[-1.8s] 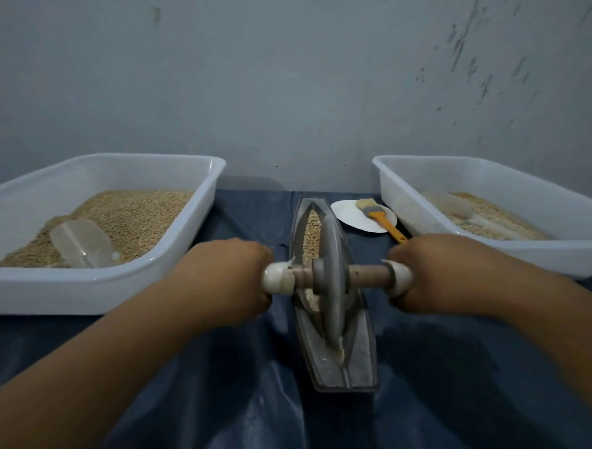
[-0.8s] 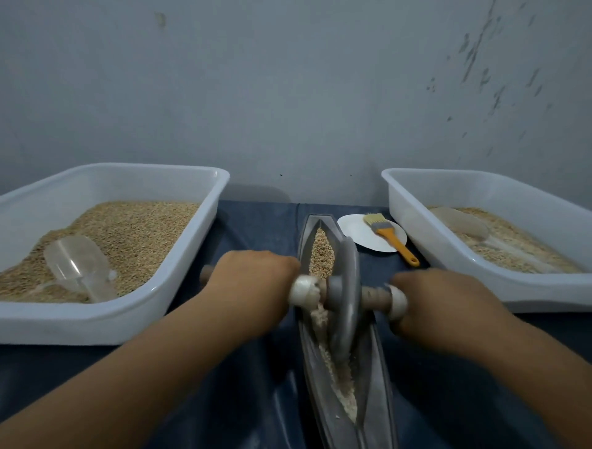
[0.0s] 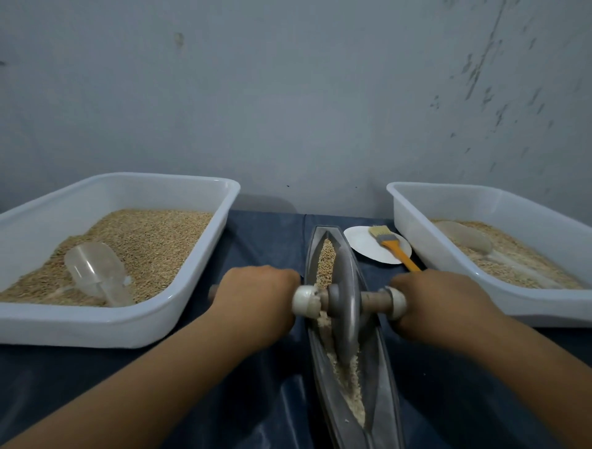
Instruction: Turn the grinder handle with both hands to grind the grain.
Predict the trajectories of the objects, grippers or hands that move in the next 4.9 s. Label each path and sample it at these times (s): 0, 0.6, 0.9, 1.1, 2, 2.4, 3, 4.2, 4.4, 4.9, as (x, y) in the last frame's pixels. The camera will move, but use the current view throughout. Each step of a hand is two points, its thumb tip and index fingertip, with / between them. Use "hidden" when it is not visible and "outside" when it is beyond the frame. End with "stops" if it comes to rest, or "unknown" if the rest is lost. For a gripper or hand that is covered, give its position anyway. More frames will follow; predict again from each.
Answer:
metal grinding wheel with axle handle: (346, 302) (351, 310) (345, 295) (337, 272) (353, 317) (342, 285) (343, 301) (354, 326) (345, 299) (349, 315)
left hand: (287, 295)/(287, 286) (284, 312)/(281, 305) (286, 294)/(285, 286) (288, 280)/(291, 269) (281, 321)/(279, 313) (285, 288)/(283, 280) (280, 301)/(277, 293) (272, 323)/(269, 316) (280, 298)/(280, 293) (275, 312)/(269, 308)
right hand: (387, 308)/(395, 306) (400, 335)/(409, 330) (389, 308)/(400, 306) (377, 278)/(386, 278) (413, 344)/(415, 335) (388, 286)/(403, 294) (397, 306)/(412, 308) (423, 354)/(431, 343) (402, 318)/(413, 315) (415, 339)/(425, 333)

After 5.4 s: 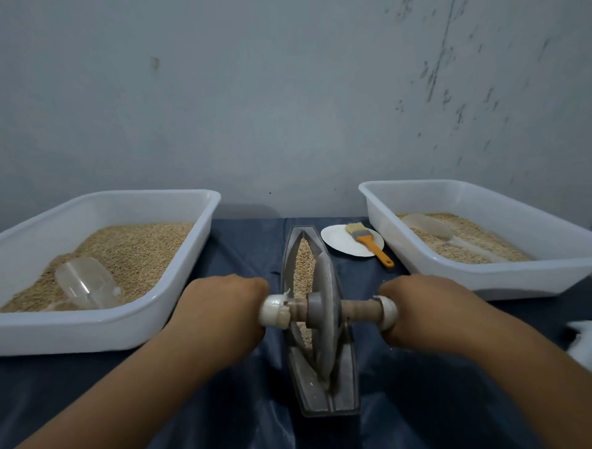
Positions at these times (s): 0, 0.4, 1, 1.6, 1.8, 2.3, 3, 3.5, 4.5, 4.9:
metal grinding wheel with axle handle: (325, 310) (317, 275) (313, 264) (313, 272) (310, 255) (314, 279) (320, 299) (316, 283) stops
left hand: (256, 306)/(250, 304) (265, 285)/(270, 278) (270, 272)/(273, 264) (265, 275)/(265, 268) (268, 262)/(269, 255) (265, 283)/(262, 279) (263, 293)/(263, 286) (264, 286)/(267, 280) (264, 294)/(269, 286) (264, 291)/(267, 283)
right hand: (381, 328)/(385, 319) (356, 296)/(358, 288) (345, 275)/(342, 269) (353, 271)/(356, 268) (349, 264)/(350, 261) (353, 278)/(362, 278) (361, 303)/(369, 299) (360, 296)/(366, 291) (360, 302)/(367, 297) (359, 295)/(366, 292)

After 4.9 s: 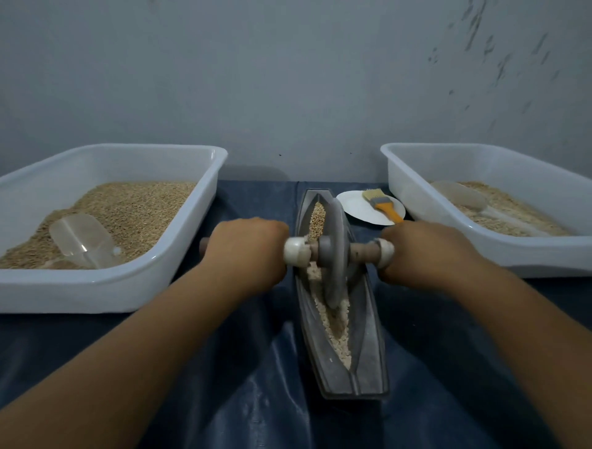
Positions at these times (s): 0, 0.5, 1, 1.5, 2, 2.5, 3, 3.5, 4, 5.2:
metal grinding wheel with axle handle: (335, 252) (341, 278) (343, 264) (335, 245) (335, 254) (341, 279) (347, 282) (339, 266) (340, 257) (340, 257)
left hand: (276, 257)/(279, 248) (275, 276)/(272, 267) (284, 260)/(285, 252) (284, 246)/(285, 240) (284, 255)/(281, 248) (273, 289)/(270, 276) (268, 301)/(271, 281) (277, 280)/(278, 267) (285, 250)/(285, 244) (283, 249)/(283, 242)
right hand: (381, 266)/(390, 262) (395, 294)/(400, 286) (387, 283)/(395, 278) (374, 258)/(384, 256) (380, 268)/(388, 264) (391, 281)/(405, 279) (395, 296)/(406, 290) (384, 275)/(396, 272) (378, 268)/(388, 267) (378, 267)/(386, 265)

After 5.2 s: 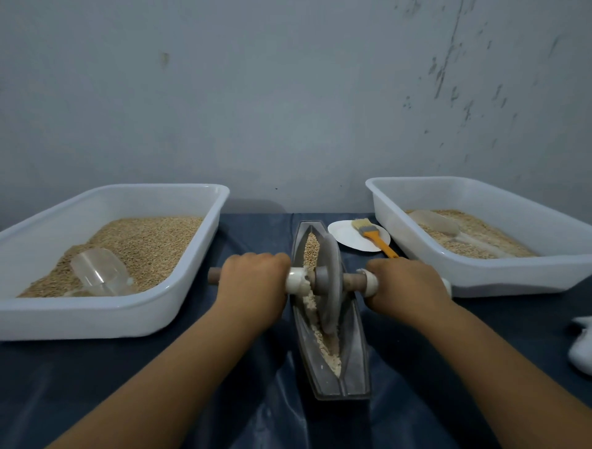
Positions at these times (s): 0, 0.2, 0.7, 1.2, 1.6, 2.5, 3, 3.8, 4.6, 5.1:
metal grinding wheel with axle handle: (329, 281) (335, 302) (330, 289) (325, 273) (327, 288) (326, 271) (323, 265) (321, 265) (321, 270) (323, 285)
left hand: (280, 276)/(279, 270) (268, 322)/(271, 306) (272, 295)/(275, 287) (278, 269)/(277, 266) (276, 292)/(274, 284) (279, 271)/(280, 265) (278, 266)/(278, 262) (276, 267)/(275, 263) (278, 268)/(278, 264) (276, 291)/(275, 282)
right hand: (363, 289)/(370, 287) (377, 310)/(389, 306) (369, 297)/(378, 292) (359, 277)/(365, 276) (364, 292)/(372, 288) (358, 281)/(364, 278) (356, 270)/(360, 269) (358, 271)/(360, 268) (355, 271)/(359, 270) (356, 283)/(359, 280)

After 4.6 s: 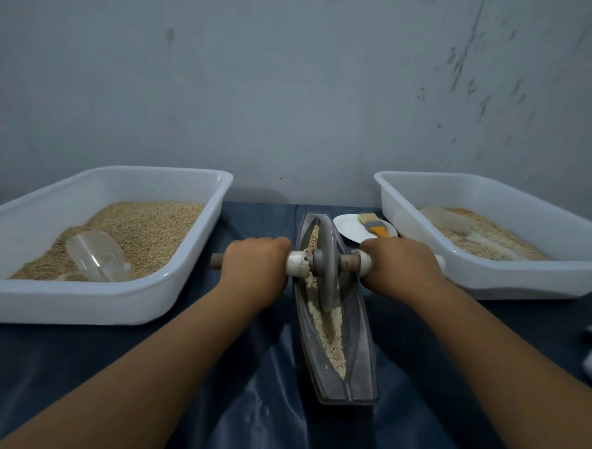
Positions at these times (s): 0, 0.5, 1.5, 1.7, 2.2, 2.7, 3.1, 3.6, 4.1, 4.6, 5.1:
metal grinding wheel with axle handle: (327, 263) (329, 279) (346, 299) (333, 286) (328, 265) (324, 247) (329, 265) (333, 282) (327, 264) stops
left hand: (282, 259)/(282, 255) (279, 283)/(278, 274) (275, 312)/(280, 292) (275, 288)/(277, 277) (279, 264)/(279, 257) (281, 247)/(281, 240) (278, 262)/(278, 256) (275, 285)/(276, 275) (281, 270)/(279, 260) (284, 262)/(284, 256) (282, 262)/(283, 256)
right hand: (362, 266)/(366, 265) (363, 279)/(367, 276) (380, 316)/(390, 308) (367, 284)/(374, 280) (361, 271)/(364, 267) (358, 252)/(361, 250) (360, 269)/(368, 266) (370, 293)/(376, 289) (360, 272)/(363, 269) (361, 272)/(363, 268) (359, 267)/(359, 263)

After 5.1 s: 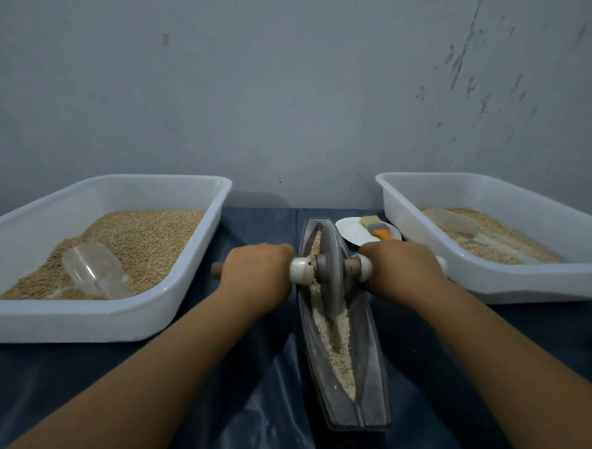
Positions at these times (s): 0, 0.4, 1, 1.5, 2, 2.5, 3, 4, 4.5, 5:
metal grinding wheel with axle handle: (332, 268) (339, 299) (331, 247) (338, 277) (335, 280) (329, 254) (343, 304) (354, 309) (331, 269) (334, 270)
left hand: (285, 270)/(285, 264) (280, 306)/(282, 297) (282, 247)/(284, 238) (279, 276)/(285, 269) (275, 282)/(278, 275) (280, 255)/(280, 250) (274, 309)/(279, 299) (279, 306)/(286, 292) (278, 275)/(281, 266) (284, 271)/(283, 266)
right hand: (364, 274)/(364, 270) (385, 309)/(386, 305) (372, 250)/(371, 249) (380, 309)/(381, 295) (379, 294)/(383, 287) (366, 260)/(374, 258) (398, 338)/(394, 321) (402, 358)/(393, 331) (372, 277)/(377, 275) (371, 276)/(378, 276)

